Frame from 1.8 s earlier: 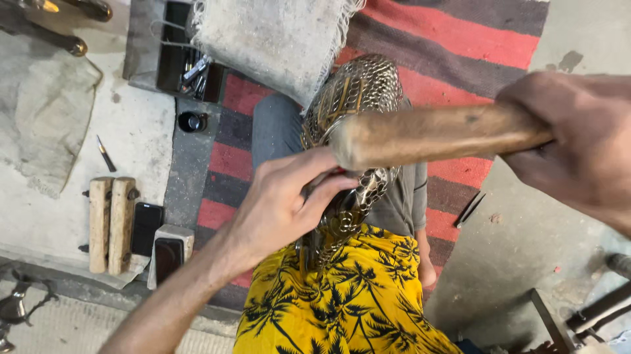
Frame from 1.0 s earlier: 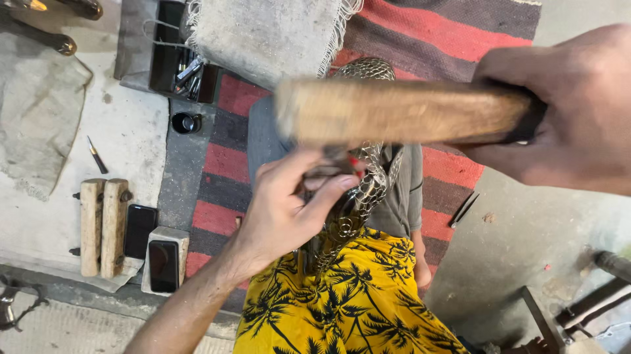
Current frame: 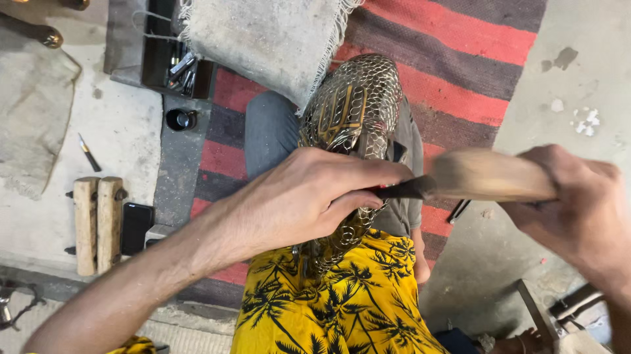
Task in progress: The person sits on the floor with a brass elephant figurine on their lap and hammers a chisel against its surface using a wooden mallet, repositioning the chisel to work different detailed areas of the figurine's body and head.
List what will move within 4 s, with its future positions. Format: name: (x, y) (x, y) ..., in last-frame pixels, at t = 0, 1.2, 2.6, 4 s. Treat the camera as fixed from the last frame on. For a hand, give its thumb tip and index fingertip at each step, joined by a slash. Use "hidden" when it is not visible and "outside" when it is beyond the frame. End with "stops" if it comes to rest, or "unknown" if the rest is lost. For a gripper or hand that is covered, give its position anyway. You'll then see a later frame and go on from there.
wooden mallet stick: (490, 177) (541, 255) (492, 107) (391, 56)
metal chisel with red band: (399, 190) (397, 226) (374, 172) (337, 161)
left hand: (379, 203)/(412, 173) (361, 220)/(422, 222) (364, 192)/(386, 153) (348, 186)/(345, 146)
right hand: (508, 185)/(520, 178) (482, 213)/(489, 223) (483, 139)/(502, 126) (467, 102)/(461, 68)

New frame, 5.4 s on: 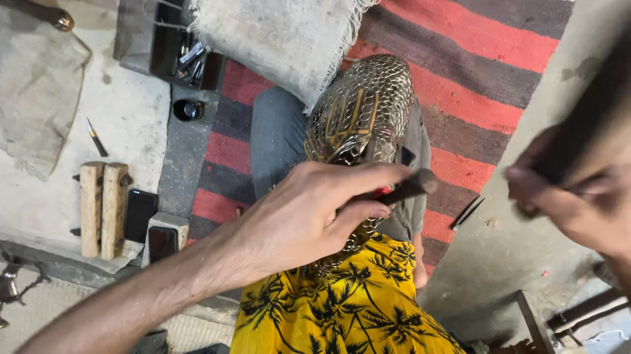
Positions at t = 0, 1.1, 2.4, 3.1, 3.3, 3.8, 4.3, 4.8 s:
wooden mallet stick: (590, 118) (595, 297) (580, 193) (472, 164) (453, 165) (421, 104) (463, 103) (481, 149)
metal chisel with red band: (402, 190) (417, 250) (400, 205) (388, 201) (374, 204) (335, 187) (370, 192) (385, 195)
left hand: (376, 216)/(405, 177) (397, 269)/(432, 243) (376, 223)/(411, 186) (370, 220)/(393, 184) (363, 221)/(380, 187) (345, 216)/(341, 187) (365, 215)/(374, 176) (372, 217)/(382, 181)
right hand: (514, 168)/(519, 172) (504, 247)/(513, 259) (525, 227)/(532, 207) (504, 178)/(519, 154) (507, 184)/(507, 153) (504, 160)/(510, 112) (505, 166)/(505, 121) (499, 179)/(504, 152)

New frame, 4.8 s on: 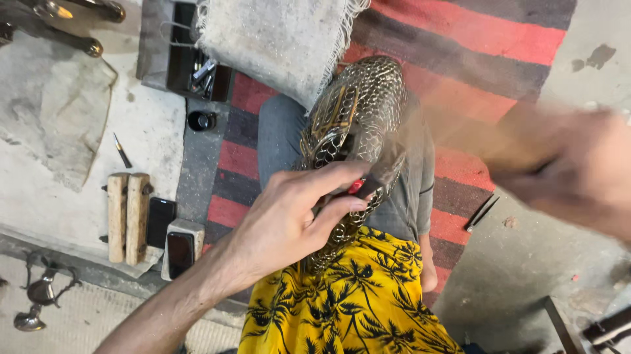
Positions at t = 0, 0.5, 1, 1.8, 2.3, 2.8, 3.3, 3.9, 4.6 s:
wooden mallet stick: (473, 138) (483, 198) (561, 269) (508, 237) (533, 179) (517, 175) (428, 144) (414, 119) (444, 151)
metal chisel with red band: (369, 183) (395, 210) (400, 237) (407, 232) (378, 195) (383, 206) (346, 198) (344, 189) (366, 203)
left hand: (357, 204)/(366, 170) (376, 220)/(416, 201) (364, 220)/(415, 238) (368, 225)/(426, 227) (362, 215)/(383, 177) (366, 223)/(391, 191) (347, 217)/(349, 183) (347, 216)/(347, 178) (363, 216)/(369, 181)
right hand: (494, 168)/(497, 140) (486, 215)/(503, 195) (489, 234)/(513, 242) (448, 234)/(456, 239) (463, 207)/(464, 209) (494, 207)/(493, 199) (495, 164)/(495, 133) (494, 158)/(495, 128) (504, 164)/(506, 141)

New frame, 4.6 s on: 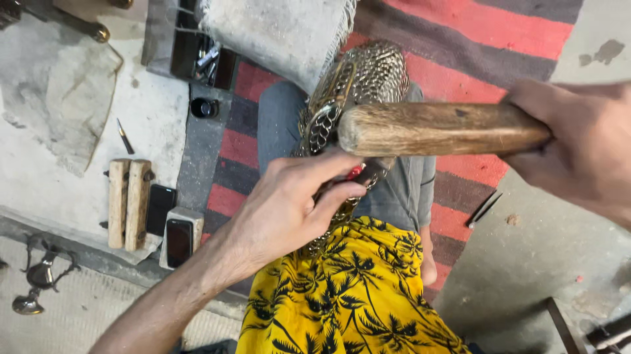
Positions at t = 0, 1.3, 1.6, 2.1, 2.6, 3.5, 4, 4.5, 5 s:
wooden mallet stick: (444, 130) (467, 233) (471, 125) (409, 127) (414, 134) (502, 96) (460, 85) outside (391, 3)
metal chisel with red band: (363, 172) (397, 252) (393, 300) (357, 261) (332, 237) (381, 125) (360, 122) (323, 114) (328, 113)
engraved brass figurine: (345, 138) (345, 138) (343, 134) (306, 146) (331, 125) (354, 97) stops
left hand: (359, 185)/(366, 150) (360, 217)/(394, 235) (362, 282)/(402, 291) (343, 260)/(368, 270) (329, 231)/(340, 233) (358, 147)/(387, 109) (344, 147)/(364, 104) (331, 143)/(328, 111) (335, 138)/(333, 98)
right hand: (505, 142)/(507, 118) (445, 220)/(458, 221) (405, 163)/(416, 121) (373, 154)/(387, 115) (384, 146)/(401, 107) (474, 131)/(482, 119) (496, 107)/(509, 89) (465, 68)/(456, 18) (464, 72)/(465, 24)

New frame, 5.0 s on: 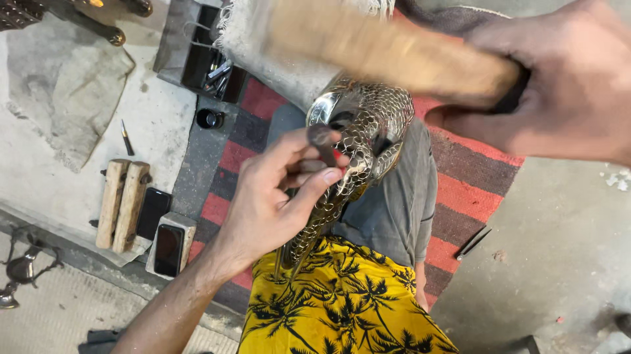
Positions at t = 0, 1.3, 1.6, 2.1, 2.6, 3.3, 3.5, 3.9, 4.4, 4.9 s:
wooden mallet stick: (394, 54) (471, 168) (556, 219) (543, 294) (516, 236) (558, 149) (544, 114) (437, 101) (396, 112) (299, 72)
metal chisel with red band: (327, 149) (385, 179) (390, 201) (381, 232) (392, 176) (380, 166) (372, 165) (342, 161) (322, 167) (298, 180)
left hand: (332, 173)/(333, 136) (367, 191)/(405, 171) (364, 202)/(411, 196) (348, 213)/(390, 237) (373, 193)/(419, 170) (360, 184)/(382, 150) (356, 183)/(375, 145) (343, 184)/(348, 143) (332, 181)/(330, 154) (319, 188)/(298, 172)
right hand: (457, 123)/(461, 81) (472, 179)/(487, 184) (461, 209)/(473, 209) (468, 223)/(495, 233) (443, 217)/(451, 216) (495, 161)/(507, 163) (477, 155)/(488, 155) (480, 131)/(491, 103) (480, 129)/(470, 89) (439, 114)/(413, 59)

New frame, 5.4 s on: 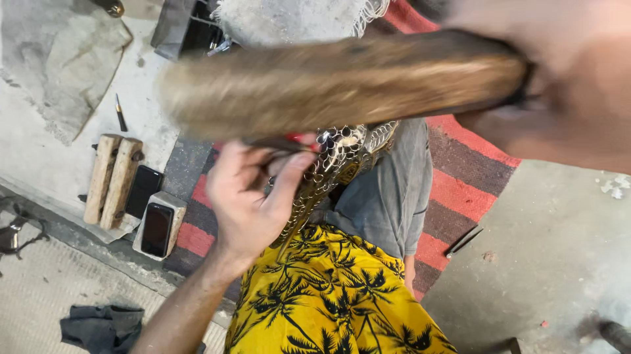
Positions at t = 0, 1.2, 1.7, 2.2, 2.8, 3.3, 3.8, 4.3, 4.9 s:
wooden mallet stick: (345, 87) (432, 114) (492, 171) (580, 85) (378, 85) (309, 144) (495, 92) (471, 142) (446, 154)
metal chisel with red band: (284, 144) (354, 141) (387, 155) (362, 122) (312, 142) (277, 171) (332, 122) (384, 143) (397, 163)
left hand: (300, 156)/(285, 143) (351, 158)/(361, 125) (358, 157)/(395, 140) (344, 143)/(364, 99) (318, 159)/(312, 137) (301, 173)/(278, 153) (335, 152)/(339, 108) (361, 167)/(377, 129) (371, 170)/(405, 147)
right hand: (457, 118)/(433, 67) (477, 138)/(490, 108) (450, 172)/(460, 177) (472, 129)/(493, 125) (456, 121)/(473, 75) (435, 128)/(426, 84) (439, 139)/(470, 122) (457, 166)/(473, 160) (426, 168)/(435, 167)

